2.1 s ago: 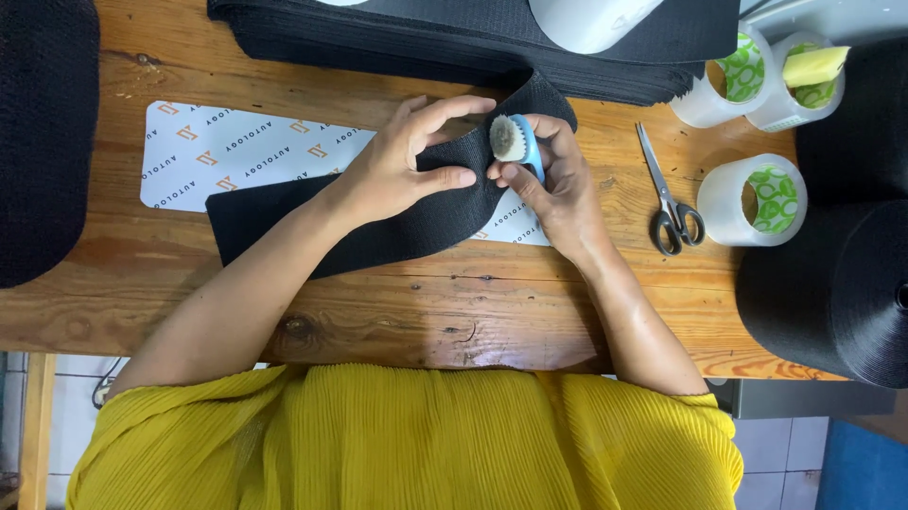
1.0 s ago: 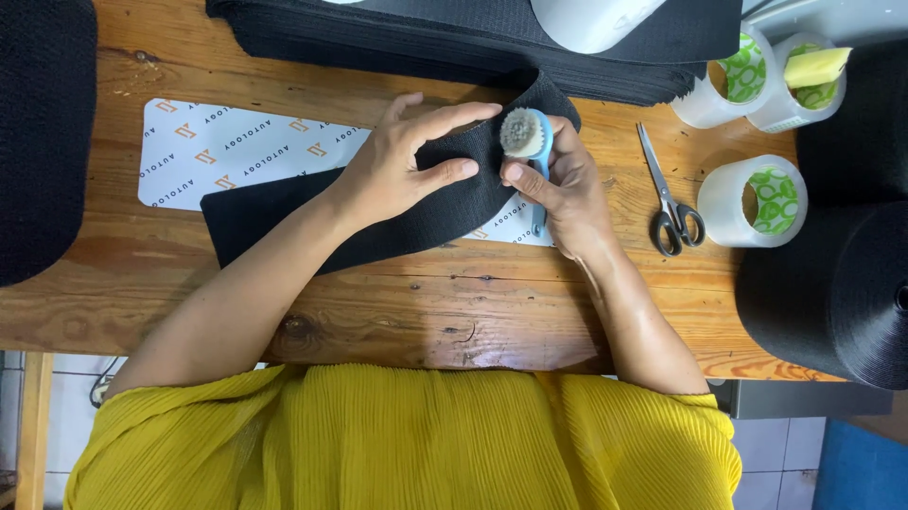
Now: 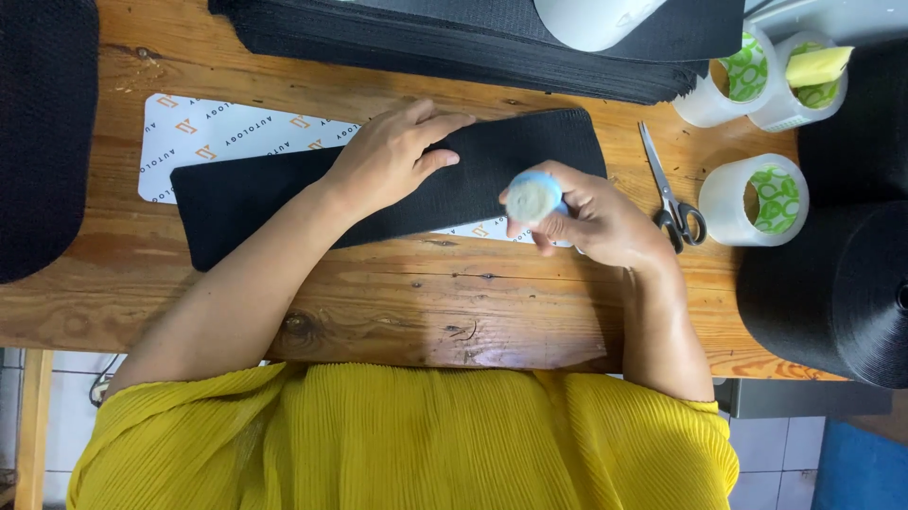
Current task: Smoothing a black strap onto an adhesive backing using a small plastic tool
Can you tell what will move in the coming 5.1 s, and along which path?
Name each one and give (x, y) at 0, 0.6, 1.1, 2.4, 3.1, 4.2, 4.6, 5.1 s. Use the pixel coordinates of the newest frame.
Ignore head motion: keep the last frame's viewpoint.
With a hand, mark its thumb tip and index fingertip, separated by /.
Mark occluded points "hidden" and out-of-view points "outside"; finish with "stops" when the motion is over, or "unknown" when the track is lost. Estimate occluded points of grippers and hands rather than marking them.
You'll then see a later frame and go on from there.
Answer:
black strap: (389, 190) (388, 186) (391, 187) (389, 195) (387, 190) (385, 192) (377, 188) (366, 187)
small blue plastic brush: (538, 200) (488, 220) (501, 200) (479, 152) (529, 127) (496, 174) (516, 165) (514, 171)
left hand: (457, 155)/(467, 123) (458, 159)/(465, 118) (438, 162)/(467, 114) (436, 181)/(468, 92) (436, 175)/(466, 95) (437, 177)/(458, 139) (427, 178)/(453, 140) (420, 173)/(455, 140)
right hand: (525, 229)/(508, 202) (487, 250)/(461, 215) (496, 206)/(473, 182) (460, 165)/(468, 145) (523, 136)/(527, 112) (486, 173)/(490, 158) (506, 159)/(510, 151) (517, 157)/(510, 166)

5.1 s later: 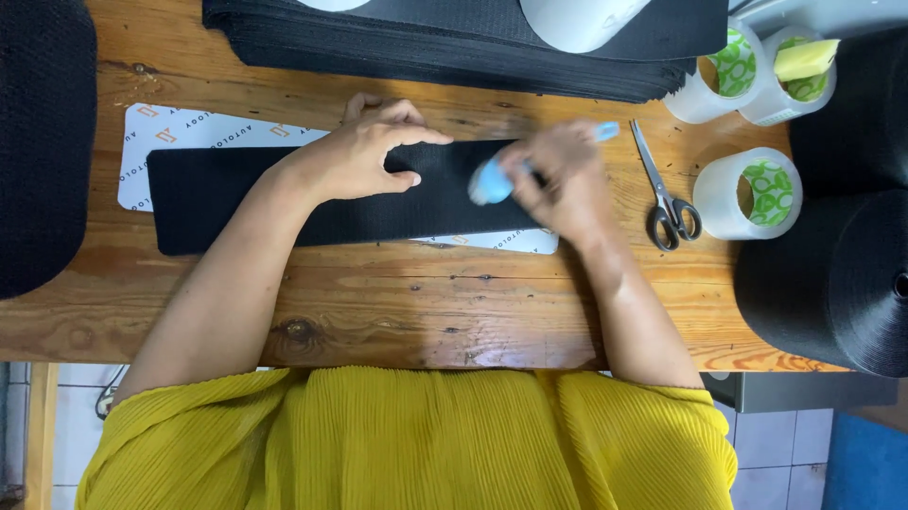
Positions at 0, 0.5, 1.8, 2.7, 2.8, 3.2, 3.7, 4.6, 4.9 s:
black strap: (363, 194) (359, 189) (352, 189) (346, 175) stops
small blue plastic brush: (508, 174) (513, 156) (510, 156) (545, 140) (511, 166) (565, 132) (563, 162) (584, 135) (594, 133)
white printed adhesive backing sheet: (339, 183) (338, 181) (328, 182) stops
left hand: (416, 179)/(450, 146) (409, 179)/(444, 146) (427, 179)/(435, 140) (427, 151)/(429, 129) (427, 150)/(429, 128) (424, 152)/(426, 127) stops
right hand: (510, 161)/(504, 170) (504, 151)/(513, 138) (494, 153)/(498, 138) (540, 129)/(545, 115) (502, 160)/(503, 148) (560, 117)/(565, 112) (550, 140)/(554, 154) (574, 128)/(582, 116) (580, 129)/(595, 113)

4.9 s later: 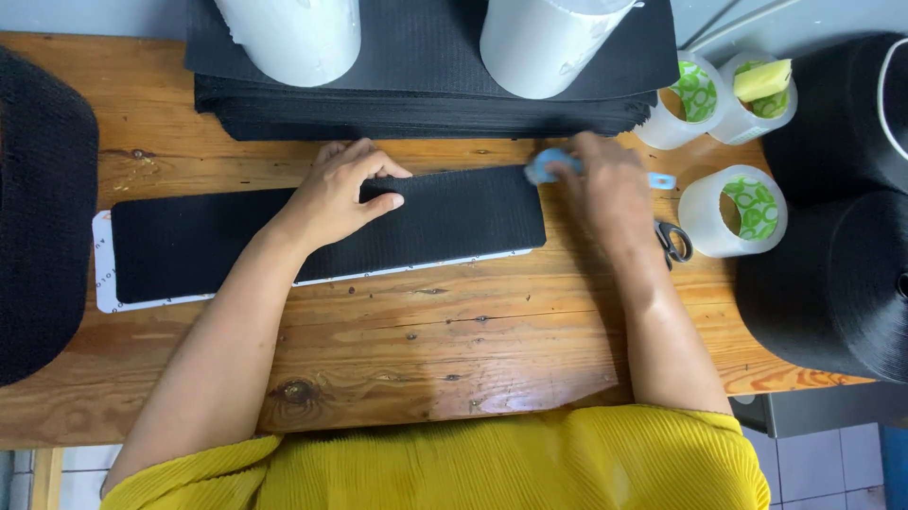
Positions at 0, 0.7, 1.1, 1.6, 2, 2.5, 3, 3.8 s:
small blue plastic brush: (567, 169) (556, 159) (569, 157) (546, 165) (493, 179) (510, 161) (523, 159) (479, 206)
right hand: (554, 166)/(566, 149) (542, 158)/(560, 141) (552, 154)/(570, 140) (534, 162)/(545, 147) (486, 188)/(489, 163) (509, 172)/(512, 145) (521, 167)/(522, 144) (461, 211)/(468, 192)

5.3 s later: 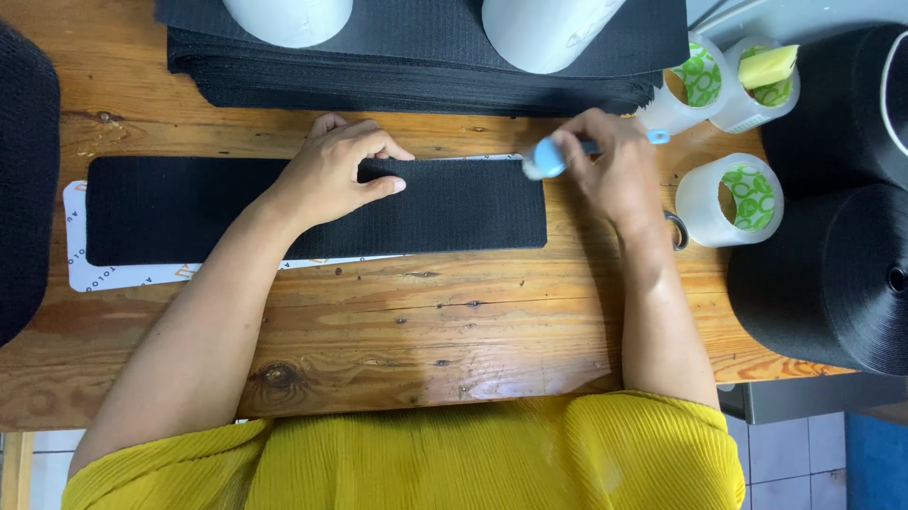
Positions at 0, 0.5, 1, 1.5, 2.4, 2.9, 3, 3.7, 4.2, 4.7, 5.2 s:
small blue plastic brush: (563, 153) (569, 169) (581, 186) (568, 163) (489, 190) (471, 181) (489, 164) (466, 183) (471, 182) (510, 174) (563, 146)
right hand: (555, 136)/(559, 135) (554, 154)/(563, 155) (559, 160)/(580, 176) (558, 132)/(573, 143) (514, 198)/(475, 177) (483, 194)/(474, 175) (500, 174)/(493, 154) (476, 190)/(469, 183) (476, 182)/(476, 170) (517, 157)/(525, 162) (572, 130)/(582, 131)

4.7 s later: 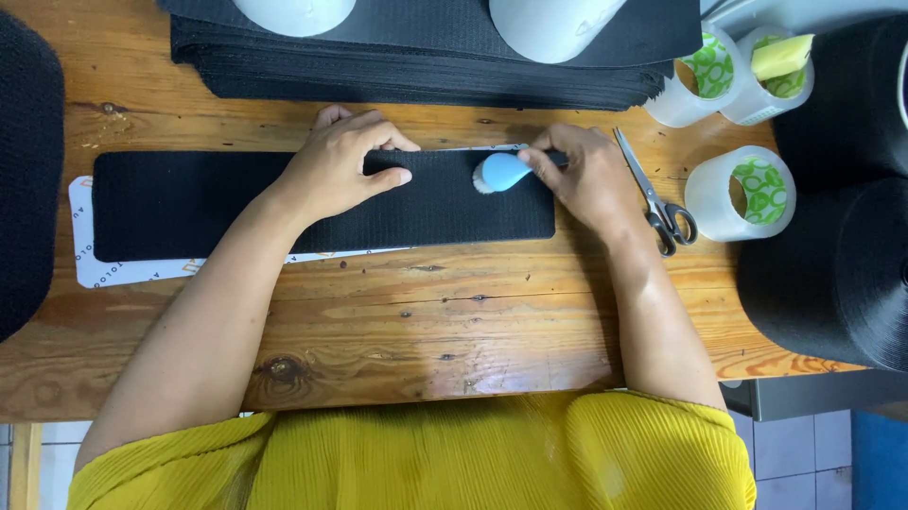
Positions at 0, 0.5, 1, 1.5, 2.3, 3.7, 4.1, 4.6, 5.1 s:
black strap: (326, 201) (326, 202) (324, 202) (324, 201) (323, 200) (324, 198) (325, 197) (334, 202) (345, 210)
small blue plastic brush: (515, 167) (569, 139) (468, 173) (482, 171) (471, 227) (488, 203) (497, 235) (475, 184) (477, 170)
white printed adhesive backing sheet: (302, 210) (302, 210) (302, 210) (302, 210) (302, 210) (302, 210) (302, 210) (309, 211) (322, 217)
right hand: (523, 151)/(531, 156) (579, 123)/(589, 124) (473, 183)/(477, 160) (479, 183)/(484, 157) (480, 235)/(470, 211) (493, 215)/(492, 198) (501, 245)/(514, 229) (486, 192)/(491, 175) (487, 176)/(497, 163)

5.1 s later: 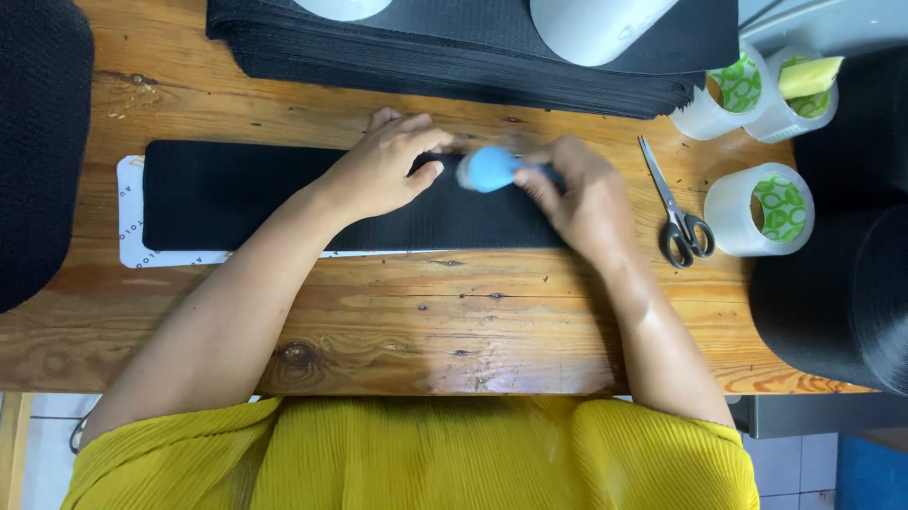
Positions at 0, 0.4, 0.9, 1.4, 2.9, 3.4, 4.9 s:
small blue plastic brush: (505, 169) (530, 139) (525, 137) (490, 179) (503, 175) (502, 172) (477, 233)
left hand: (436, 167)/(449, 153) (438, 159)/(451, 160) (435, 162)/(459, 134) (434, 162)/(459, 135) (437, 159)/(454, 155) stops
right hand: (514, 176)/(525, 163) (533, 148)/(544, 135) (538, 148)/(541, 138) (501, 183)/(504, 173) (507, 190)/(513, 165) (508, 188)/(515, 160) (487, 249)/(477, 222)

